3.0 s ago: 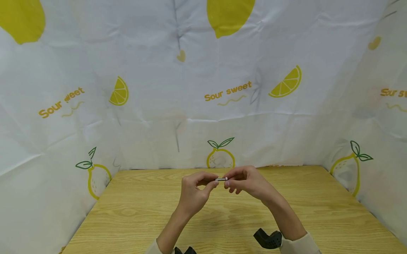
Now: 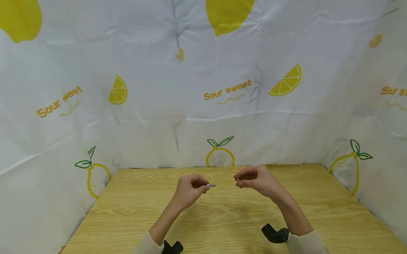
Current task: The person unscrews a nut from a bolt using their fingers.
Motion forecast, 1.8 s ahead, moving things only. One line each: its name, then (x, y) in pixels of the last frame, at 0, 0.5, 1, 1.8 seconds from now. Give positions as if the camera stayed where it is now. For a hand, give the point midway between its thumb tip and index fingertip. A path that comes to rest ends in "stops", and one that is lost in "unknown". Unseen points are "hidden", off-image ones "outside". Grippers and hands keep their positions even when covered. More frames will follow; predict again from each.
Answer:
silver metal bolt: (211, 186) (208, 196) (209, 201) (210, 203)
small silver nut: (238, 180) (238, 181) (237, 179) (235, 194)
left hand: (215, 188) (212, 197) (213, 202) (213, 206)
right hand: (241, 181) (241, 182) (242, 180) (239, 195)

